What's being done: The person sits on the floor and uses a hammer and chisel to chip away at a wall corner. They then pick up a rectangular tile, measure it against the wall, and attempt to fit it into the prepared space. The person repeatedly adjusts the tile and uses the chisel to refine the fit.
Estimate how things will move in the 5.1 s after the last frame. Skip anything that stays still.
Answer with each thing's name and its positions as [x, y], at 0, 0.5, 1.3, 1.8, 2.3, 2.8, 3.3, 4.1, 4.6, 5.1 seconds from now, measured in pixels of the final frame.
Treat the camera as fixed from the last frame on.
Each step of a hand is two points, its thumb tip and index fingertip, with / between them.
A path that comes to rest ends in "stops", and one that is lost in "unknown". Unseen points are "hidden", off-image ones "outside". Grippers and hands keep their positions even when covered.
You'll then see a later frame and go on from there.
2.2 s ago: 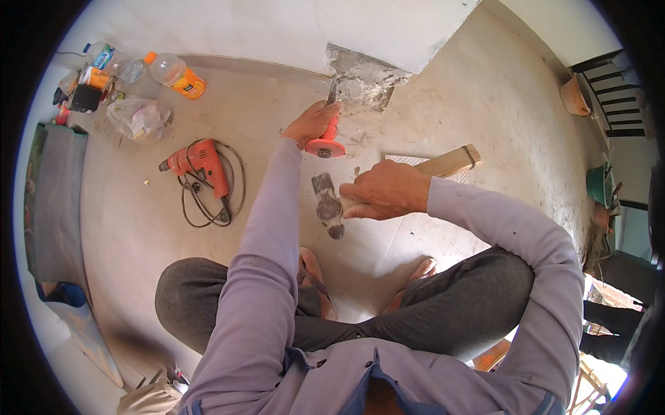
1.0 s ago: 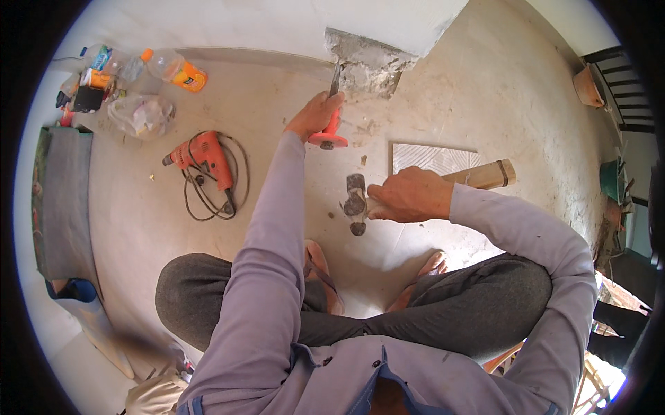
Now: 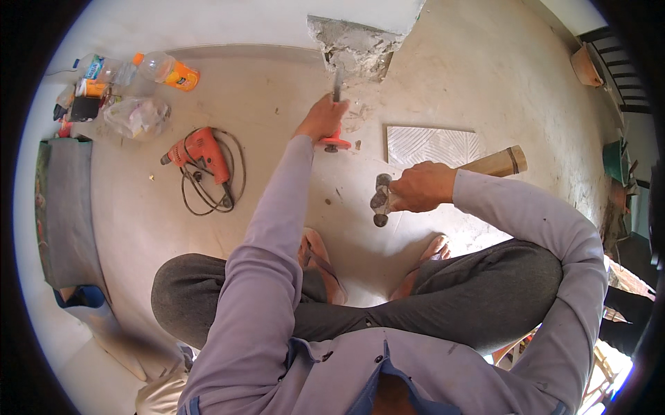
chisel with orange handle: [337, 111] [345, 138] [385, 160] [381, 168] stops
ball-peen hammer with wooden handle: [449, 181] [455, 177] [501, 211] [494, 224] [494, 225] [489, 223] stops
rectangular gray tile: [432, 146] [432, 146] [432, 146] [432, 146] [432, 146] [432, 146] [440, 155] [490, 145] [396, 89] [380, 82]
left hand: [348, 105]/[336, 112] [355, 126]/[341, 131] [395, 169]/[384, 158] [338, 79]/[305, 81] [385, 89]/[366, 84] [415, 124]/[399, 118] [402, 130]/[383, 130] [414, 97]/[407, 86] [328, 82]/[333, 74] [355, 64]/[333, 69]
right hand: [397, 208]/[409, 195] [409, 209]/[420, 197] [465, 224]/[468, 209] [474, 219]/[480, 203] [476, 220]/[482, 204] [492, 187]/[493, 183] [478, 151]/[475, 150] [542, 164]/[537, 159] [457, 85]/[453, 90] [434, 105]/[431, 106]

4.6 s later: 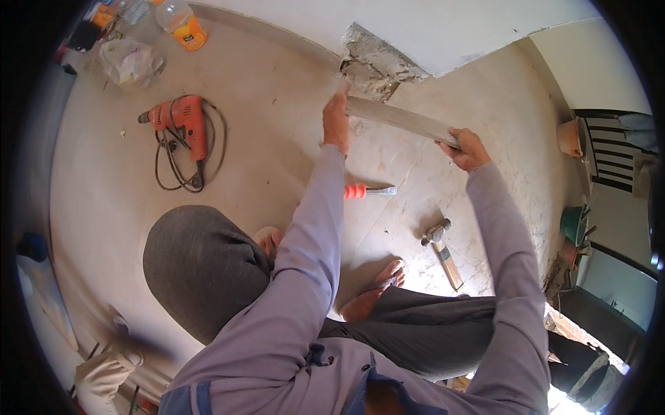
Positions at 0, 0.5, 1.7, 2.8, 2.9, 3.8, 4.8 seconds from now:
rectangular gray tile: [401, 118] [385, 105] [385, 97] [393, 104] [391, 105] [380, 97] [391, 97]
left hand: [338, 90]/[341, 83] [368, 81]/[341, 77] [373, 73]/[335, 75] [373, 80]/[337, 71] [370, 79]/[336, 70] [382, 87]/[339, 81] [371, 71]/[340, 70]
right hand: [451, 129]/[445, 131] [422, 139]/[420, 140] [431, 122]/[418, 125] [430, 117]/[415, 121] [427, 118]/[412, 121] [431, 120]/[416, 119] [433, 118]/[420, 120]

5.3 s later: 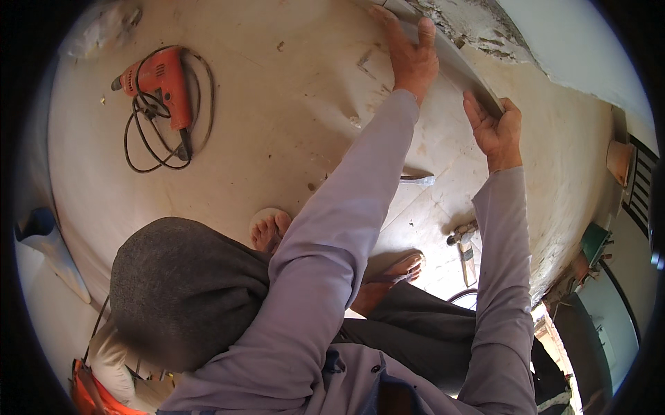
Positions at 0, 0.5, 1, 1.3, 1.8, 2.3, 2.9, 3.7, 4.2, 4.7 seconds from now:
rectangular gray tile: [449, 59] [451, 57] [450, 61] [451, 58] [472, 117] [500, 185] [502, 171] [504, 174] [504, 188] [499, 181]
left hand: [426, 23]/[381, 6] [458, 43]/[388, 15] [454, 42]/[387, 10] [458, 40]/[395, 19] [393, 28]/[381, 21] [365, 7]/outside [356, 44]/[360, 39] [337, 69]/[333, 63] [291, 101]/[291, 89] [299, 86]/[302, 74]
right hand: [499, 100]/[479, 92] [501, 101]/[480, 89] [496, 99]/[489, 104] [481, 97]/[492, 84] [509, 164]/[512, 157] [514, 216]/[520, 210] [516, 198]/[527, 188] [505, 199]/[519, 191] [500, 215]/[509, 210] [498, 208]/[509, 204]

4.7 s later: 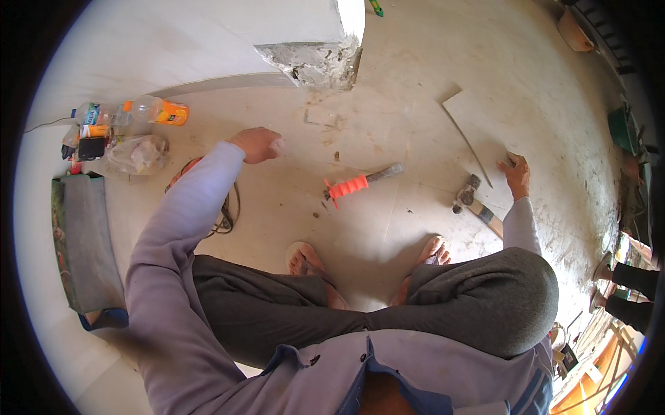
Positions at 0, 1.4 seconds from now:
chisel with orange handle: [361, 183] [363, 139]
rectangular gray tile: [476, 137] [463, 120]
left hand: [275, 153]/[276, 146] [324, 99]/[315, 96]
right hand: [500, 162]/[508, 152] [365, 136]/[369, 125]

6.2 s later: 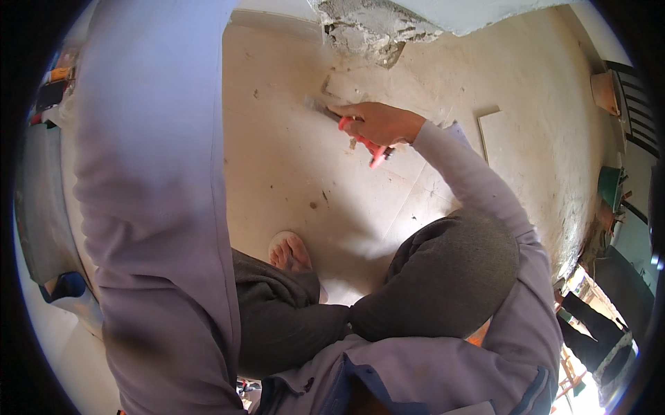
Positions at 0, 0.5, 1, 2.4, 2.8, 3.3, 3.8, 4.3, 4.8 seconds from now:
chisel with orange handle: [353, 130] [391, 136] [407, 209] [413, 210] stops
rectangular gray tile: [501, 145] [501, 145] [501, 145] [490, 151] [493, 159] [551, 195] [495, 121] [435, 56] [397, 61]
right hand: [348, 123]/[336, 106] [388, 127]/[384, 117] [407, 212]/[406, 195] [492, 195]/[515, 185] [513, 200]/[519, 202] [593, 232]/[611, 220] [556, 233]/[557, 197] [498, 143]/[496, 123] [442, 102]/[442, 92]

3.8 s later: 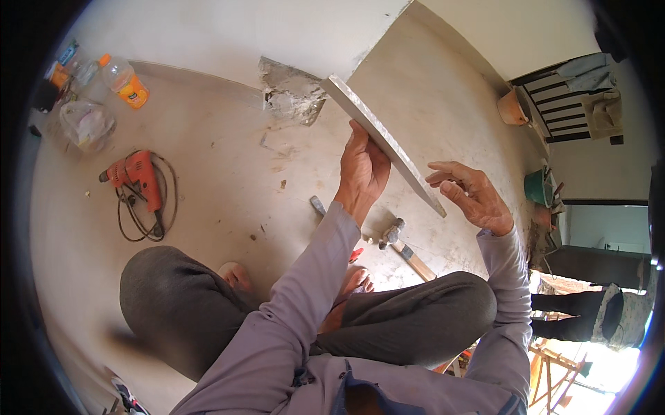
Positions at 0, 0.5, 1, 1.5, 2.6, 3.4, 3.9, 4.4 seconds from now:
chisel with orange handle: [332, 227] [332, 227] [332, 227] [332, 227] [332, 227] [332, 227] [332, 227] [347, 232]
rectangular gray tile: [382, 142] [336, 108] [314, 121] [314, 118] [321, 142] [372, 134] [323, 167] [333, 182]
left hand: [351, 120]/[369, 123] [315, 112]/[320, 104] [320, 123]/[289, 121] [298, 105]/[269, 109] [288, 109]/[282, 101] [400, 150]/[396, 119] [353, 135]/[340, 115] [359, 175]/[346, 158]
right hand: [441, 187]/[434, 166] [382, 151]/[381, 140] [347, 144]/[348, 138] [342, 136]/[345, 126] [352, 174]/[350, 174] [385, 158]/[372, 122] [377, 206]/[374, 203] [342, 241]/[343, 231]

